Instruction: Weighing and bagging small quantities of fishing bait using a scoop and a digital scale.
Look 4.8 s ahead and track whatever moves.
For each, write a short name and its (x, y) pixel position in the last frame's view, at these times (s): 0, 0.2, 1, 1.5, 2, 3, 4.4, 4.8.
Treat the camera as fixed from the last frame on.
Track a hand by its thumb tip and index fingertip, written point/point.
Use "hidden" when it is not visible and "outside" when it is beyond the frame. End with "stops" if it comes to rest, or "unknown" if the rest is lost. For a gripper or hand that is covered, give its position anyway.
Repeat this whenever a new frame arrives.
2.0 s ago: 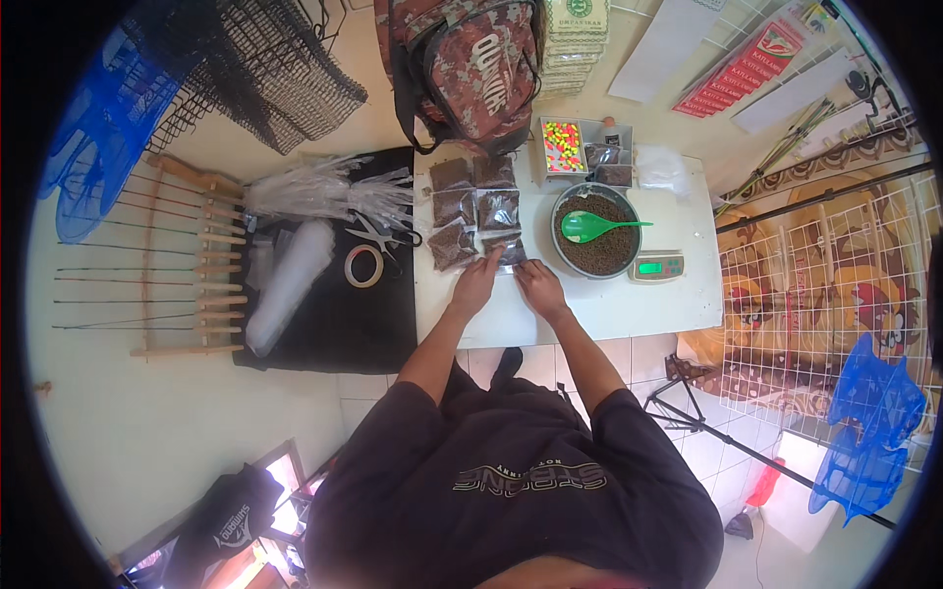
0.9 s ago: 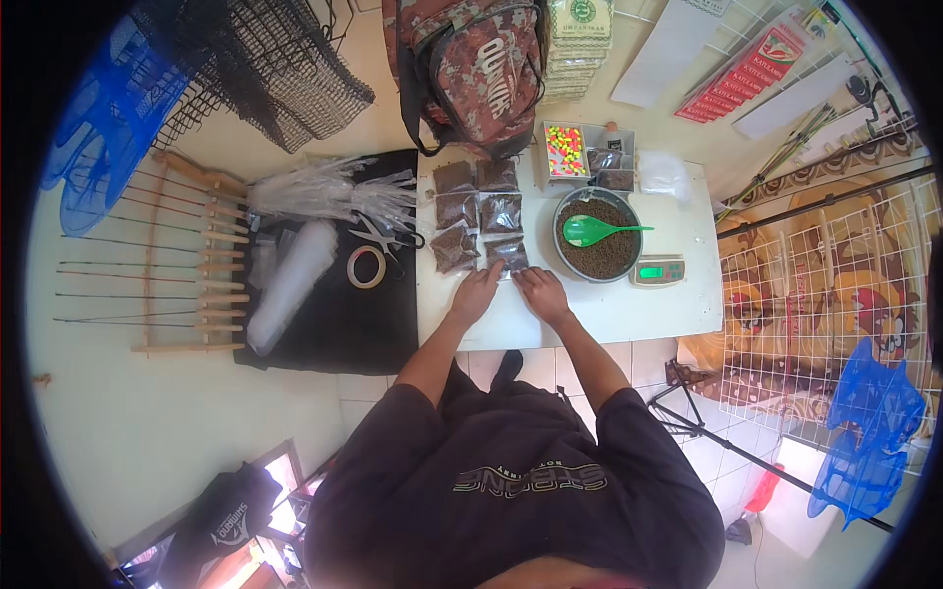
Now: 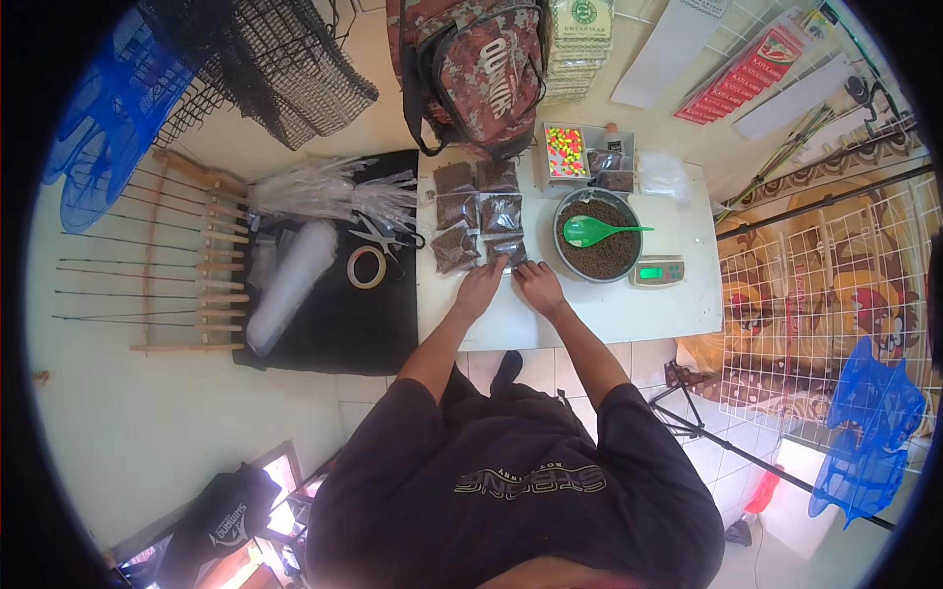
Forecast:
left hand: (494, 279)/(501, 254) (497, 282)/(502, 254) (495, 266)/(497, 241) (492, 261)/(497, 232) (491, 263)/(501, 242) (490, 270)/(505, 259) (485, 263)/(502, 253) (490, 257)/(501, 247)
right hand: (522, 284)/(517, 274) (521, 280)/(519, 273) (522, 264)/(525, 258) (518, 281)/(509, 265) (524, 290)/(516, 257) (526, 290)/(517, 263) (520, 289)/(504, 263) (518, 288)/(504, 262)

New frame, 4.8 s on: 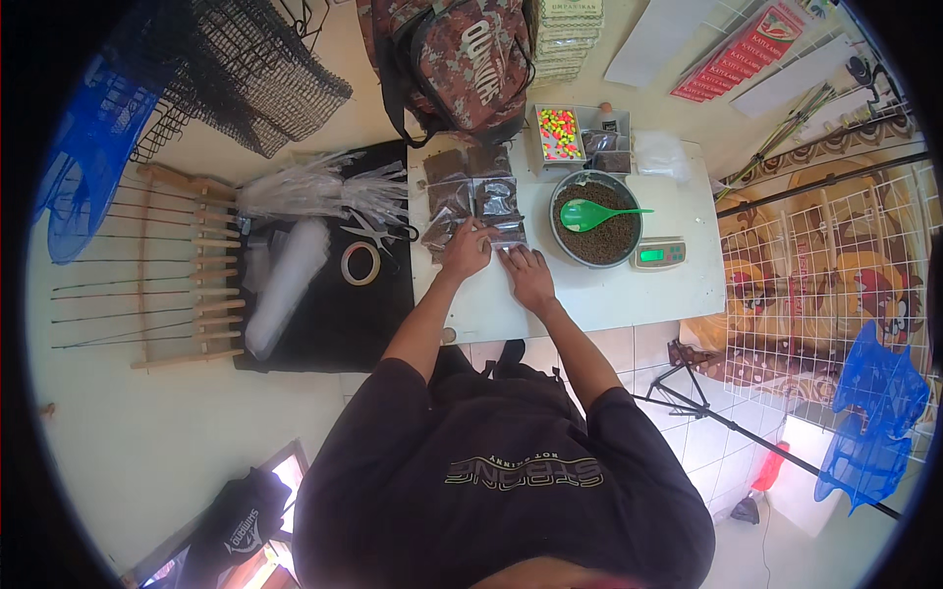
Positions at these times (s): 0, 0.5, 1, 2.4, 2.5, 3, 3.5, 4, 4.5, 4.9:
small clear bag of brown pellets: (504, 233) (505, 232) (506, 231) (505, 226) (505, 225) (505, 226) (502, 237) (502, 254) (503, 257) (502, 235)
left hand: (486, 244)/(497, 234) (500, 236)/(497, 229) (496, 227)/(483, 199) (486, 243)/(487, 238) (485, 242)/(486, 236) (483, 243)/(483, 234) (489, 244)/(484, 236) (501, 257)/(500, 252) (497, 250)/(496, 249) (489, 259)/(497, 237)
right hand: (516, 275)/(501, 249) (517, 275)/(500, 249) (514, 273)/(501, 246) (517, 250)/(518, 245) (514, 250)/(516, 245) (513, 253)/(514, 246) (515, 248)/(514, 241) (516, 253)/(514, 252) (517, 248)/(514, 247) (516, 254)/(514, 228)

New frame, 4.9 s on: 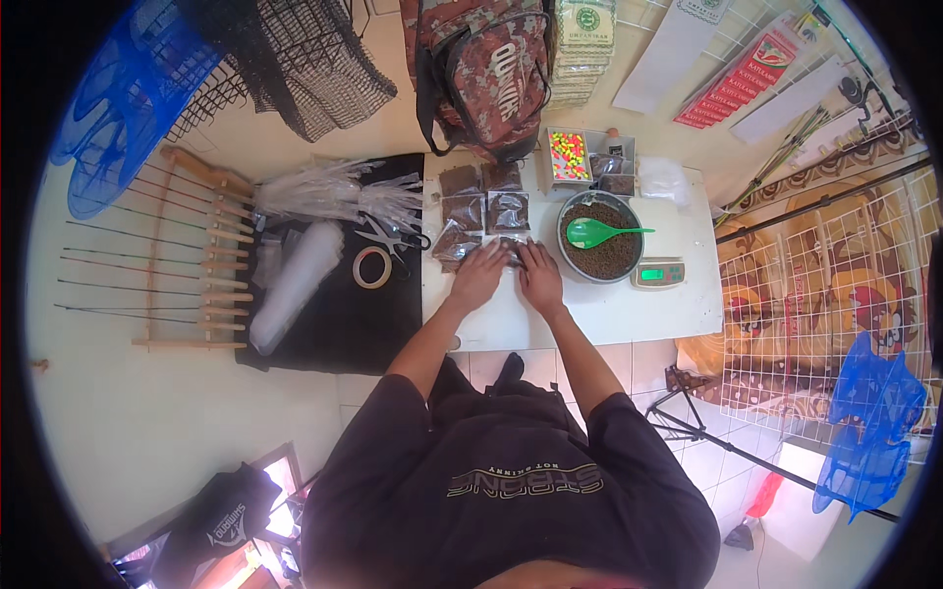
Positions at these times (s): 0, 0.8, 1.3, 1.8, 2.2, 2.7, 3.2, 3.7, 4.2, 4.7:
left hand: (497, 273)/(506, 252) (498, 280)/(503, 252) (487, 286)/(498, 261) (468, 280)/(469, 249) (448, 280)/(450, 250) (449, 278)/(448, 245) (453, 283)/(450, 250) (458, 285)/(463, 254) (463, 285)/(465, 257) (484, 303)/(480, 281)
right hand: (524, 270)/(523, 244) (524, 278)/(515, 250) (519, 286)/(514, 257) (501, 279)/(503, 251) (483, 273)/(472, 243) (482, 282)/(485, 259) (474, 280)/(476, 254) (482, 284)/(477, 256) (486, 288)/(485, 260) (518, 296)/(518, 273)

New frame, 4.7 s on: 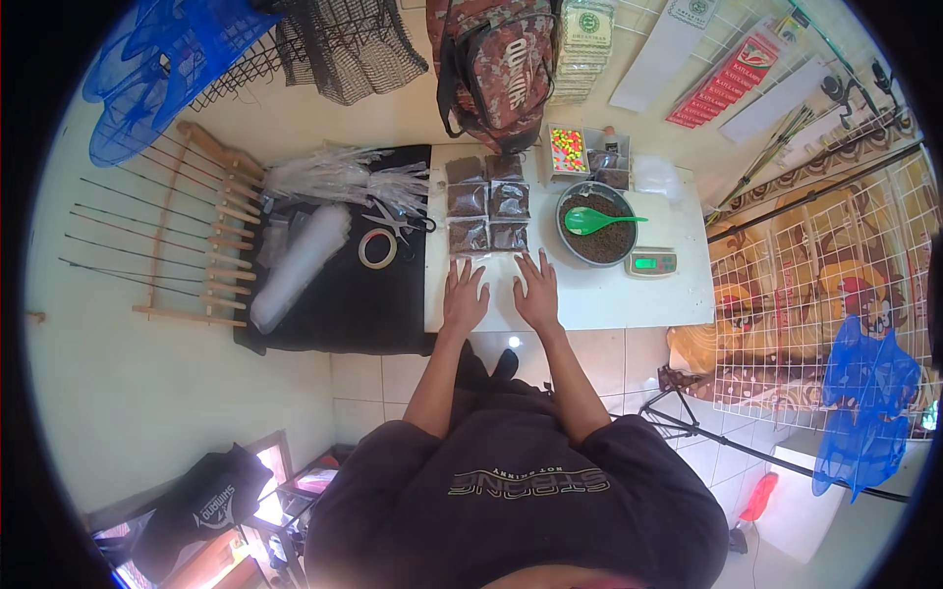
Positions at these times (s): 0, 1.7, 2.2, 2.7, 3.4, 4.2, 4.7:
small clear plastic bag: hidden hidden hidden (633, 190) (650, 180) (684, 155) (650, 220)
left hand: (485, 288)/(482, 267) (644, 207)/(643, 197) (623, 198)/(630, 178) (623, 196)/(621, 190) (643, 172)/(641, 172) (679, 146)/(681, 141) (644, 238)/(642, 234)
right hand: (518, 281)/(519, 259) (664, 214)/(662, 201) (639, 198)/(638, 178) (640, 196)/(637, 192) (657, 182)/(656, 174) (695, 151)/(694, 142) (659, 240)/(653, 235)

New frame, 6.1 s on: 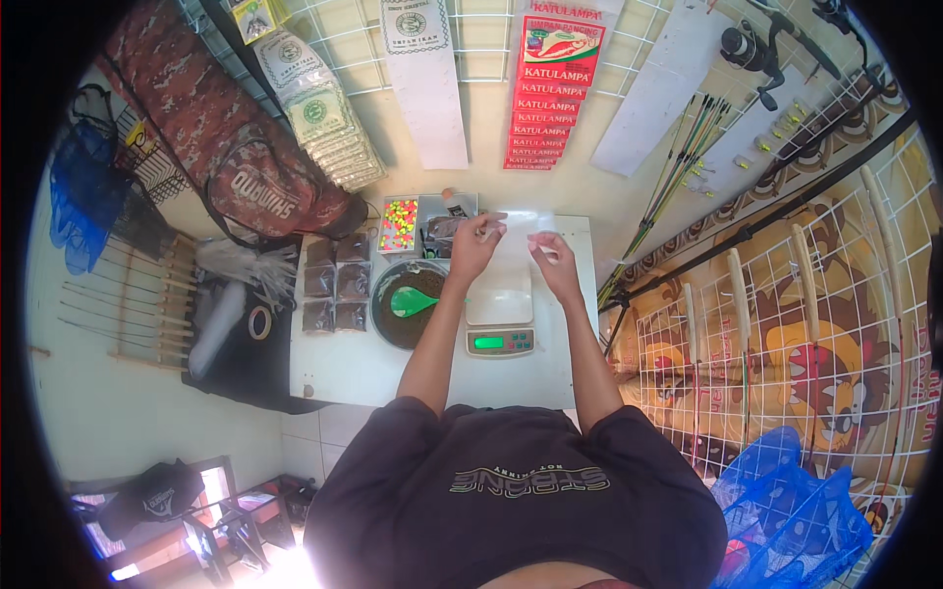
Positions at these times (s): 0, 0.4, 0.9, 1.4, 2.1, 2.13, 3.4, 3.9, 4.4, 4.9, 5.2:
small clear plastic bag: (514, 236) (494, 235) (429, 259) (325, 270) (370, 279) (371, 279) (407, 283) (406, 287) (399, 294) (409, 288) (404, 282)
green plastic scoop: (413, 302) (413, 302) (413, 302) (413, 302) (413, 302) (413, 302) (429, 301) (450, 288) (437, 302) (450, 295) (447, 299)
left hand: (504, 231)/(500, 218) (474, 224)/(476, 219) (416, 263)/(411, 257) (320, 280)/(317, 277) (363, 289)/(358, 290) (366, 290)/(361, 290) (406, 291)/(404, 289) (401, 292)/(399, 289) (395, 295)/(394, 292) (408, 293)/(406, 289) (401, 288)/(401, 285)
right hand: (529, 249)/(533, 238) (514, 237)/(514, 231) (447, 253)/(447, 245) (336, 264)/(334, 247) (375, 282)/(378, 260) (377, 283)/(380, 260) (459, 312)/(453, 301) (478, 297)/(475, 291) (466, 315)/(457, 305) (492, 312)/(480, 302) (478, 312)/(470, 302)

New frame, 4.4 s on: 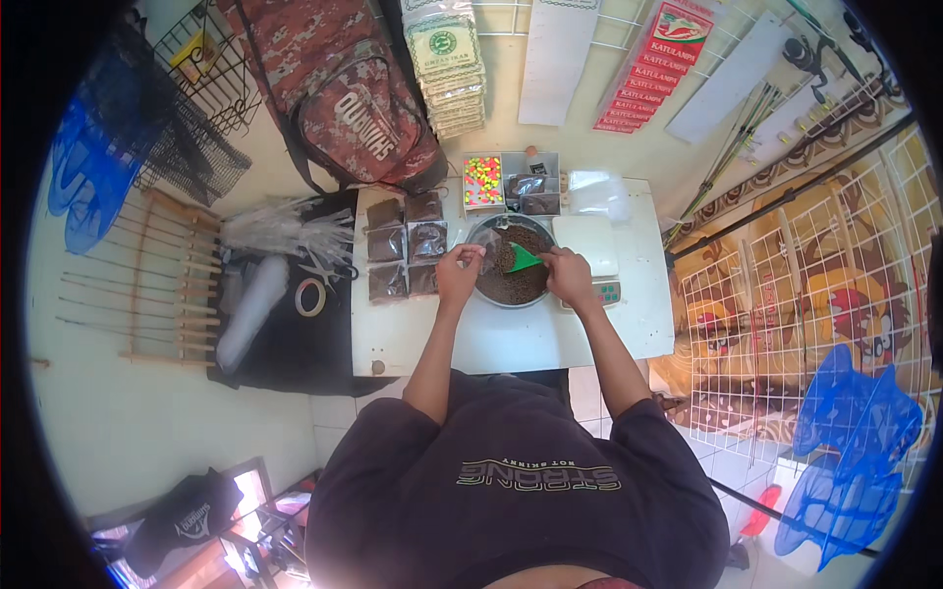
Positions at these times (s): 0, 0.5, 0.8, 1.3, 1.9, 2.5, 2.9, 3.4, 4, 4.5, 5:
small clear plastic bag: (485, 250) (496, 244) (490, 238) (488, 239) (489, 237) (492, 238) (490, 235) (481, 230) (483, 232) (493, 242) (492, 241)
green plastic scoop: (520, 259) (540, 250) (531, 256) (520, 250) (520, 253) (514, 237) (513, 228) (502, 221) (513, 220) (542, 239) (542, 259)
left hand: (482, 251)/(478, 249) (496, 249)/(492, 246) (488, 245)/(484, 242) (482, 244)/(480, 242) (487, 245)/(484, 242) (493, 239)/(491, 237) (491, 231)/(489, 228) (480, 223)/(479, 219) (477, 227)/(476, 223) (488, 241)/(483, 235) (495, 250)/(489, 245)
right hand: (552, 270)/(541, 261) (585, 265)/(571, 256) (565, 267)/(555, 258) (561, 263)/(551, 252) (568, 256)/(556, 250) (560, 241)/(544, 231) (556, 231)/(539, 221) (545, 229)/(537, 222) (558, 226)/(545, 218) (578, 239)/(571, 235) (552, 245)/(553, 248)

